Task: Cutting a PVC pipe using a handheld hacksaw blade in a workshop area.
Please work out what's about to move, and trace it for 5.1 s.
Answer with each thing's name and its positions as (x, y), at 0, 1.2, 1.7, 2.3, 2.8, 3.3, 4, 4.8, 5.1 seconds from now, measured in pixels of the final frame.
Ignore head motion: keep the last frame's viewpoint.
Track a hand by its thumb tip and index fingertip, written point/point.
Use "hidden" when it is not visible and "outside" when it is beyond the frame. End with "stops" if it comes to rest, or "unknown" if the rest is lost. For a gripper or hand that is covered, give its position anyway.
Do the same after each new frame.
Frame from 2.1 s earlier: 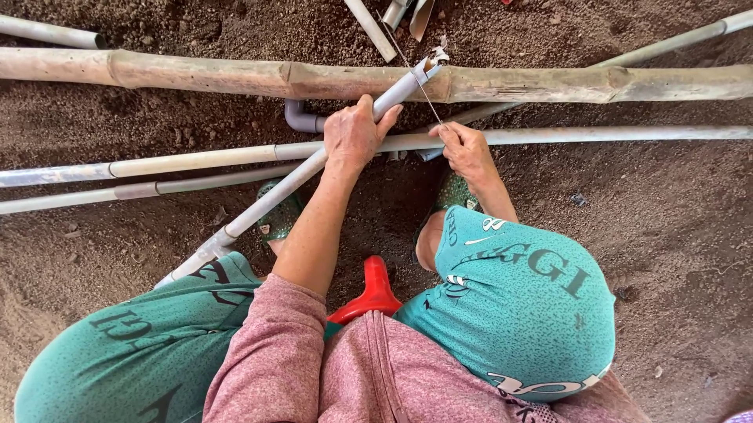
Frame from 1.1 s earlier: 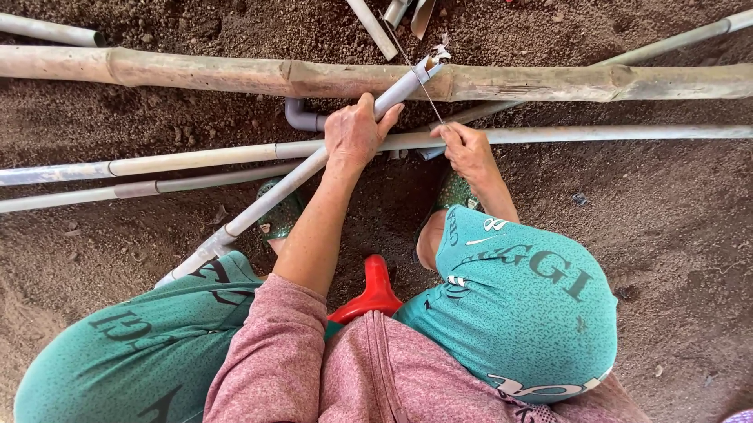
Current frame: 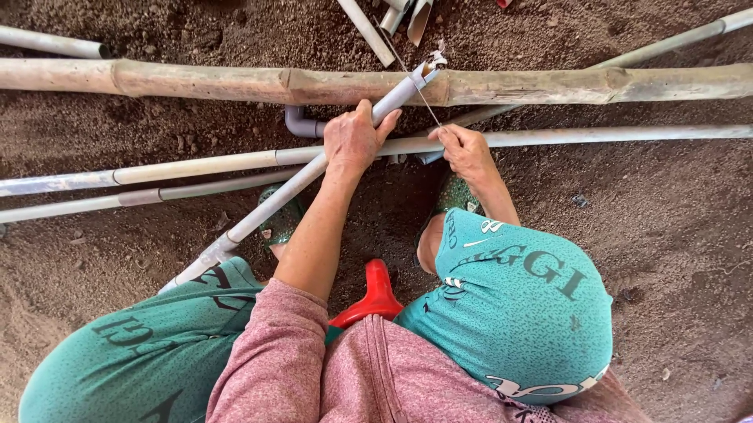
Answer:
thin metal hacksaw blade: (411, 76) (416, 88) (416, 86) (419, 91) (418, 91) (418, 91) (410, 77) (420, 92) (414, 82)
right hand: (441, 131)/(431, 138) (450, 145)/(439, 151) (450, 143)/(438, 149) (452, 147)/(440, 154) (454, 150)/(442, 158) (453, 149)/(441, 156) (441, 132)/(430, 139) (456, 148)/(446, 157) (445, 139)/(433, 145)

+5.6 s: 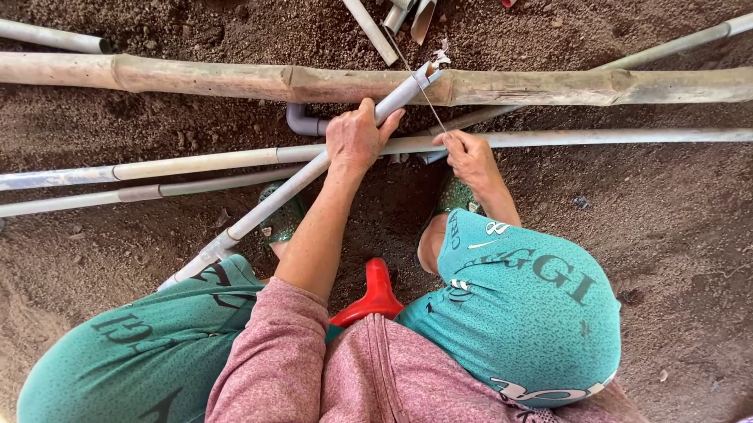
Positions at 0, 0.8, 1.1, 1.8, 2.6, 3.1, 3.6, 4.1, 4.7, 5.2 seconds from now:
thin metal hacksaw blade: (416, 80) (417, 81) (426, 97) (420, 90) stops
left hand: (404, 115)/(370, 121) (403, 116)/(369, 122) (402, 116)/(370, 123) (401, 118)/(369, 127) (398, 117)/(370, 119) (392, 125)/(372, 121) stops
right hand: (446, 137)/(434, 143) (444, 137)/(433, 143) (462, 157)/(450, 162) (454, 144)/(443, 152) (452, 150)/(440, 159) (454, 146)/(445, 155) (452, 143)/(441, 151) (457, 144)/(447, 150) (455, 147)/(445, 153) (445, 131)/(434, 137)

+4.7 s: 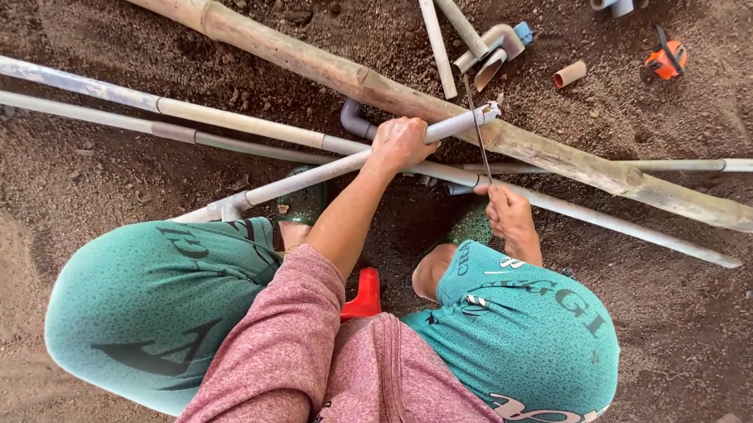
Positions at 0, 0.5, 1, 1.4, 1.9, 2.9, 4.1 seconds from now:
right hand: (492, 186)/(479, 189) (486, 170)/(473, 172) (494, 190)/(482, 194) (495, 192)/(482, 197) (496, 196)/(485, 199) (493, 193)/(480, 194) (490, 189)/(477, 192)

